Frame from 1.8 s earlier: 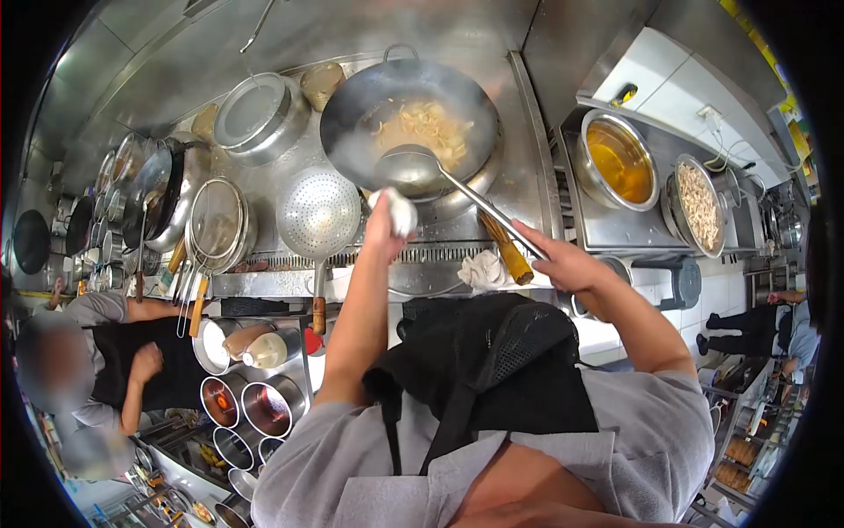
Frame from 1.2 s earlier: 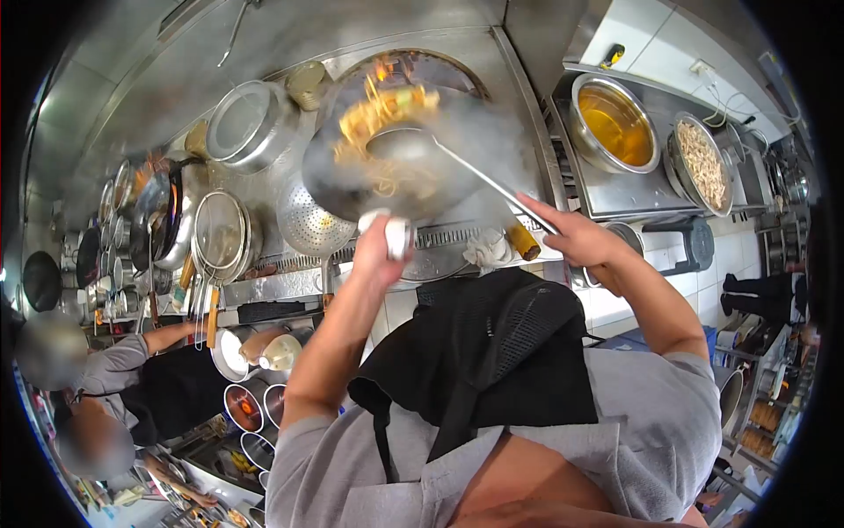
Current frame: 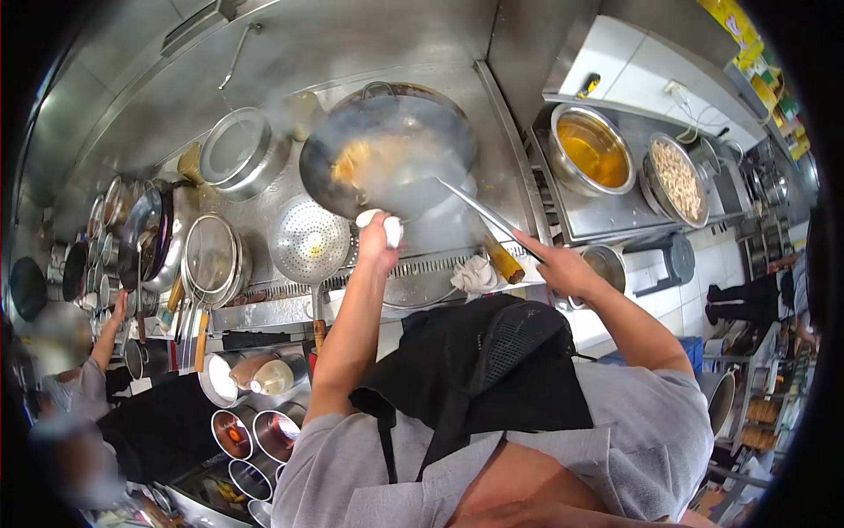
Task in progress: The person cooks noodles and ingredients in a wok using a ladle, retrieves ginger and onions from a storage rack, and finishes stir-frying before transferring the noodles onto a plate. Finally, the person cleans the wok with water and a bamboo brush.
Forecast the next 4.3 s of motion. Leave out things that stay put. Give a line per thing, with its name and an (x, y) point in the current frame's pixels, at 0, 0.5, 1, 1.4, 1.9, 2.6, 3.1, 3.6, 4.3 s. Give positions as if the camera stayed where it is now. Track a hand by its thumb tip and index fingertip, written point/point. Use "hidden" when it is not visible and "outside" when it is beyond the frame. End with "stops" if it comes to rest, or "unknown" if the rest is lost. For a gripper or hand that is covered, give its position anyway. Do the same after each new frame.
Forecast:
long steel ladle with wooden grip: (467, 201) (470, 134) (446, 148) (426, 171) (469, 170) (420, 186) (445, 269) (423, 292) (436, 302)
folded white cloth: (385, 226) (339, 291) (356, 288) (352, 300) stops
yellow stir-fry noodles: (373, 161) (380, 151) (376, 158) (382, 169) (390, 159) stops
left hand: (385, 216)/(387, 217) (351, 290)/(342, 278) (367, 301)/(351, 290) (357, 328)/(340, 313) (373, 344)/(358, 335) (425, 512)/(413, 517) outside outside outside
right hand: (544, 265)/(515, 228) (508, 190)/(490, 154) (450, 181)/(450, 147) (507, 198)/(466, 179) (495, 218)/(488, 179) (448, 207)/(424, 185) (413, 360)/(393, 354) (435, 371)/(426, 350) (437, 385)/(428, 370)

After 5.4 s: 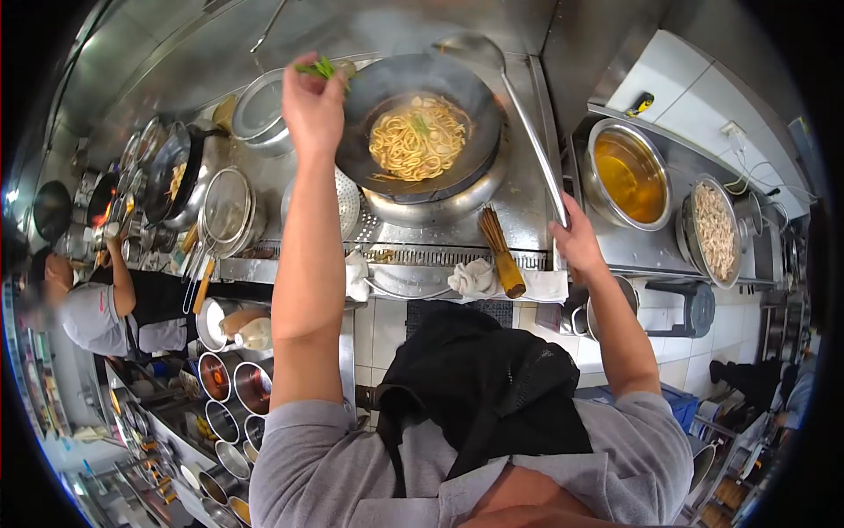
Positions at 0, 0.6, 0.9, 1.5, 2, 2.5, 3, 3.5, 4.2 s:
black two-handled wok: (417, 128) (404, 132) (398, 152) (397, 162) (391, 175) (391, 135) stops
long steel ladle with wooden grip: (530, 136) (497, 197) (469, 207) (475, 198) (459, 179) (488, 168) (441, 165) (424, 162) (475, 195)
yellow stir-fry noodles: (417, 139) (417, 139) (410, 171) (407, 138) (410, 115) (414, 130) (405, 137) (406, 143) (420, 155)
bunch of green onion pieces: (320, 69) (404, 127) (398, 129) (384, 134) hidden hidden hidden hidden hidden
left hand: (341, 80)/(319, 64) (431, 209)/(418, 209) (423, 224)/(409, 224) (422, 247)/(404, 253) (429, 256)/(413, 259) (395, 290)/(400, 275) (331, 473)/(341, 467) (227, 503)/(230, 499) (408, 234)/(411, 224)
right hand: (551, 229)/(556, 195) (516, 285)/(522, 247) (528, 300)/(515, 239) (538, 272)/(512, 218) (524, 249)/(493, 204) (538, 234)/(515, 191) (450, 200)/(453, 160) (442, 197)/(437, 159) (514, 266)/(504, 219)

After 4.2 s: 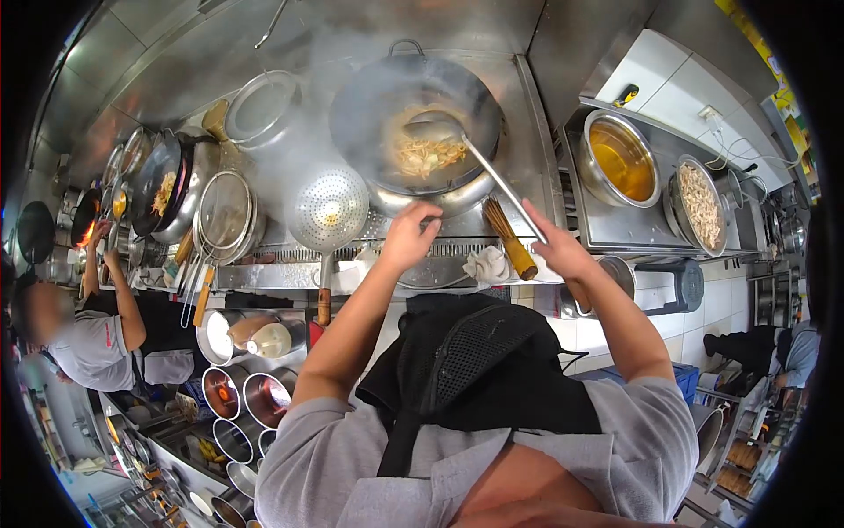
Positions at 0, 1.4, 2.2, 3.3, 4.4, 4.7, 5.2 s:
black two-handled wok: (415, 125) (414, 142) (433, 119) (419, 135) (410, 151) (413, 148) (416, 128)
long steel ladle with wooden grip: (497, 178) (522, 168) (640, 207) (562, 110) (532, 185) (464, 164) (489, 192)
yellow stir-fry noodles: (427, 149) (419, 155) (433, 114) (422, 146) (404, 122) (414, 128) (433, 128)
left hand: (437, 219)/(438, 209) (442, 207)/(423, 217) (445, 187)/(433, 193) (440, 198)/(428, 201) (441, 234)/(422, 239) (446, 240)/(433, 246) (434, 199)/(427, 198)
right hand: (537, 242)/(526, 199) (556, 268)/(552, 222) (621, 242)/(640, 221) (593, 183)/(581, 134) (574, 272)/(570, 221) (525, 226)/(495, 188) (544, 252)/(518, 212)

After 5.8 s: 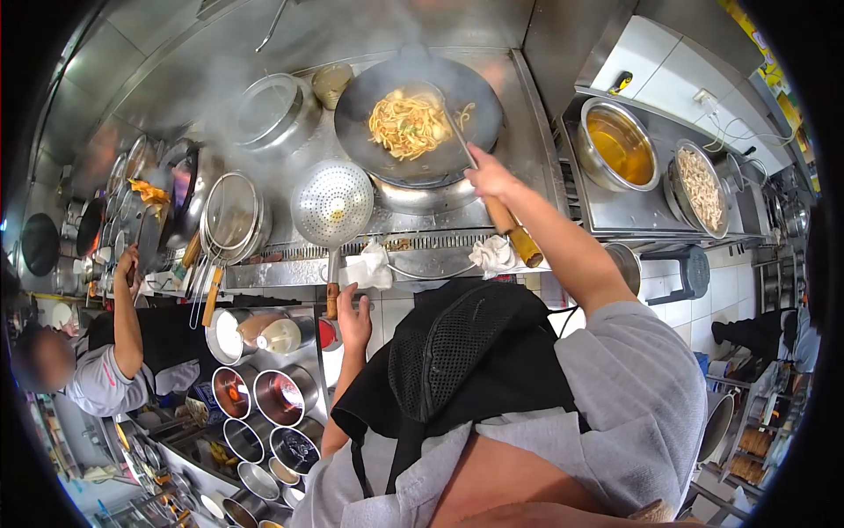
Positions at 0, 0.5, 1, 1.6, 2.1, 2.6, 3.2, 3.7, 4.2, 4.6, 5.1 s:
black two-handled wok: (418, 121) (418, 121) (418, 121) (417, 119) (422, 148) (421, 133) (415, 120) stops
long steel ladle with wooden grip: (464, 147) (446, 143) (506, 129) (514, 145) (471, 146) (494, 190) (500, 173) (480, 139) (448, 130) (485, 130) (486, 138)
folded white cloth: (368, 267) (375, 256) (333, 239) (400, 217) (410, 242) (416, 195) (408, 196) (356, 324) (345, 320) (363, 271) (402, 243)
yellow stir-fry noodles: (410, 124) (408, 131) (427, 128) (427, 128) (430, 104) (404, 145) (413, 114) (410, 120) (404, 124) (426, 137) (422, 137)
left hand: (364, 298)/(356, 286) (387, 272)/(361, 258) (336, 241)/(330, 226) (389, 199)/(406, 202) (412, 224)/(414, 222) (415, 187)/(419, 187) (404, 180)/(416, 186) (352, 314)/(362, 314) (340, 311)/(346, 306) (360, 264)/(361, 255) (400, 231)/(404, 229)
right hand: (472, 173)/(479, 142) (458, 161)/(448, 128) (524, 173)/(518, 136) (561, 205)/(543, 164) (533, 204)/(502, 168) (560, 241)/(531, 200) (557, 225)/(532, 189) (486, 168)/(491, 136) (461, 155)/(456, 123) (545, 172)/(515, 142) (535, 198)/(515, 160)

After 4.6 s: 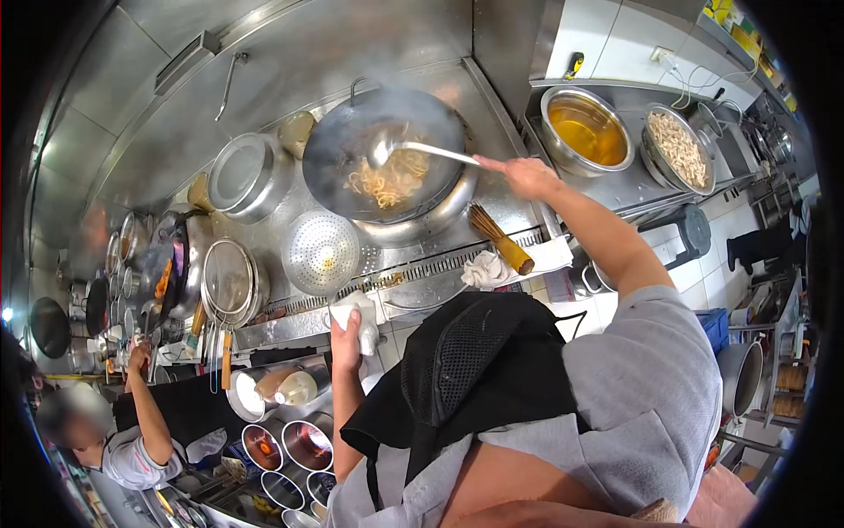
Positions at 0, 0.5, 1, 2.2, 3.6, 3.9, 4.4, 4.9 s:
black two-handled wok: (385, 156) (385, 156) (383, 153) (387, 188) (385, 153) stops
long steel ladle with wooden grip: (446, 153) (449, 162) (460, 197) (438, 173) (433, 174) (443, 168) (456, 156) (481, 163)
folded white cloth: (357, 318) (388, 284) (386, 230) (406, 286) (368, 307) stops
yellow stir-fry noodles: (389, 176) (385, 177) (379, 165) (375, 119) (379, 170) (375, 179) (381, 165) (381, 165)
left hand: (354, 311)/(354, 302) (384, 272)/(389, 269) (373, 216)/(389, 220) (403, 267)/(404, 264) (428, 377)/(422, 366) (379, 326)/(371, 310) (373, 174)/(366, 136) (387, 185)/(415, 151)
right hand: (514, 181)/(478, 158) (510, 209)/(482, 176) (523, 245)/(498, 210) (517, 222)/(476, 194) (450, 193)/(444, 160) (481, 215)/(462, 177) (512, 216)/(493, 175) (534, 217)/(516, 185)

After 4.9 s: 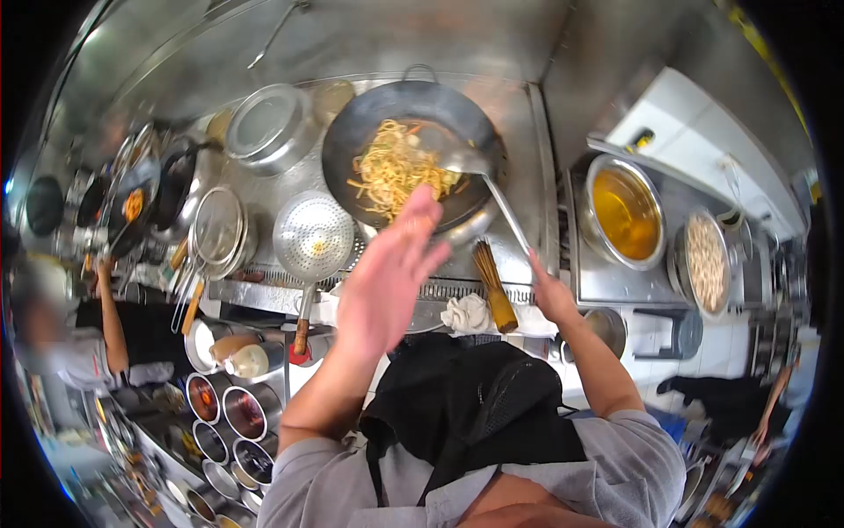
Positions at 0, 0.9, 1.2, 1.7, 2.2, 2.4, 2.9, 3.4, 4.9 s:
black two-handled wok: (413, 156) (413, 156) (413, 156) (413, 156) (413, 156) (413, 156) (413, 155) (401, 208) (381, 209)
long steel ladle with wooden grip: (505, 211) (259, 144) (262, 153) (316, 115) (476, 165) (430, 177) (457, 258) (454, 254) (457, 241)
folded white cloth: (341, 307) (341, 307) (341, 307) (341, 307) (344, 297) (327, 289) (399, 245) (368, 292) (354, 326)
yellow stir-fry noodles: (400, 169) (400, 169) (400, 169) (400, 169) (400, 169) (407, 174) (421, 167) (403, 162) (388, 191)
left hand: (371, 263)/(421, 225) (262, 220)/(262, 213) (276, 179)/(276, 176) (287, 214)/(283, 219) (354, 313)/(331, 295) (335, 290)/(325, 276) (393, 220)/(402, 227) (371, 285)/(374, 283) (356, 312)/(356, 314)
right hand: (535, 287)/(531, 248) (258, 161)/(269, 144) (265, 163)/(272, 151) (326, 127)/(331, 113) (483, 202)/(488, 162) (467, 229)/(453, 189) (516, 322)/(494, 276) (516, 345)/(496, 296) (487, 270)/(472, 239)

